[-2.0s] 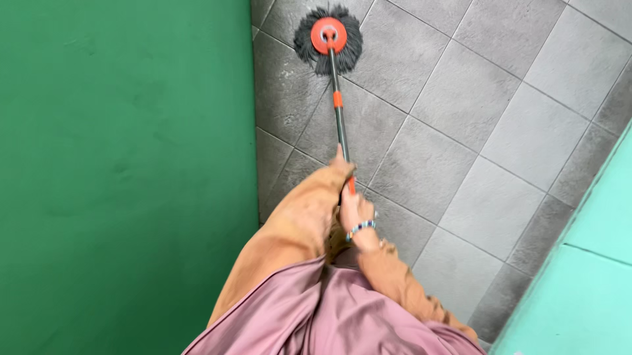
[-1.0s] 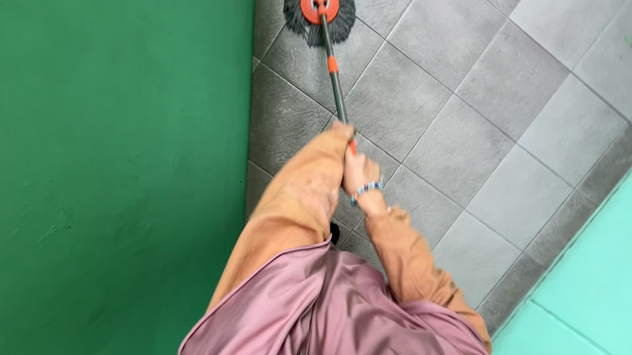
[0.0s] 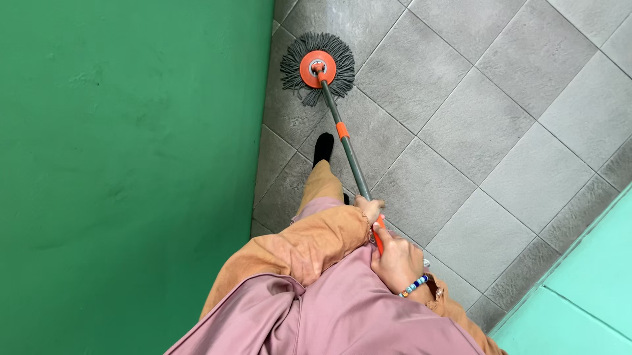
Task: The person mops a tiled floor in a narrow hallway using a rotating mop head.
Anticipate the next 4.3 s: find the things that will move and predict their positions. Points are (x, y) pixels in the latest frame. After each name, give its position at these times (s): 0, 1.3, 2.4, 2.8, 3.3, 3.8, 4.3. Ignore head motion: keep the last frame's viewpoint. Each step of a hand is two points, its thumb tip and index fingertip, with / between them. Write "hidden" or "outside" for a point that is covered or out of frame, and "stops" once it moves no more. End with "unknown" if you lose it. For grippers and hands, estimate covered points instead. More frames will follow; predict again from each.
orange and gray spin mop: (342, 130) outside outside outside outside outside outside
left hand: (383, 202)/(367, 199) (306, 55)/(304, 63) outside outside/(313, 6) outside (287, 23)/(291, 37) (281, 81)/(277, 71)
right hand: (378, 247)/(375, 223) (279, 71)/(290, 55) outside outside outside (270, 27)/(284, 11) (266, 58)/(286, 62)

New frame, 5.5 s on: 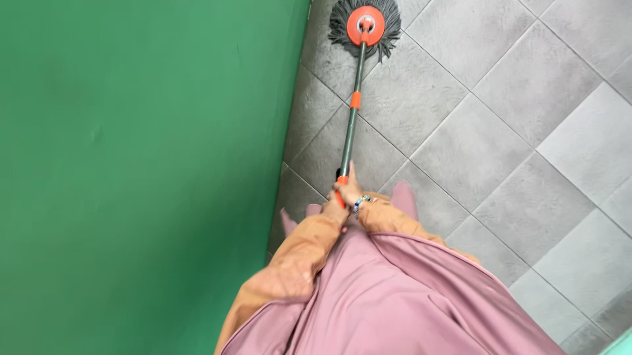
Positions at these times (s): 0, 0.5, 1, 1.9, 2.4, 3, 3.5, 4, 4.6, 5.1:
orange and gray spin mop: (355, 100) (359, 172) (374, 126) (400, 85) (385, 198) (403, 166) (448, 66) (441, 126) (438, 201) (464, 163)
left hand: (347, 204)/(336, 192) (349, 283)/(340, 270) (379, 228)/(365, 215) (402, 190)/(389, 180) (367, 295)/(357, 283) (397, 270)/(382, 264) (456, 166)/(439, 156) (445, 241)/(426, 219) (437, 295)/(418, 280) (482, 270)/(462, 260)
right hand: (335, 186)/(352, 165) (335, 250)/(338, 250) (357, 204)/(360, 206) (380, 166)/(385, 171) (351, 277)/(357, 283) (377, 246)/(382, 249) (430, 140)/(439, 127) (416, 199)/(429, 178) (416, 275)/(422, 274) (442, 236)/(446, 237)

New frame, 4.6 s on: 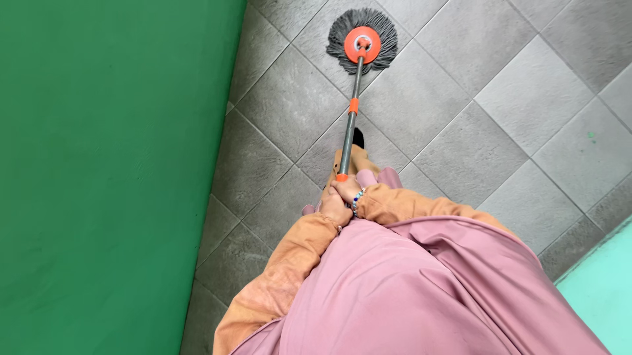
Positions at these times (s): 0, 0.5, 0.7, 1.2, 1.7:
orange and gray spin mop: (354, 106) (374, 62) (387, 21) outside (397, 86)
left hand: (351, 201)/(335, 188) (383, 162)/(369, 157) (401, 119)/(385, 114) (410, 102)/(398, 90) (414, 160)/(414, 162)
right hand: (333, 182)/(341, 185) (359, 145)/(367, 150) (374, 107)/(385, 107) (396, 78)/(396, 75) (403, 181)/(414, 166)

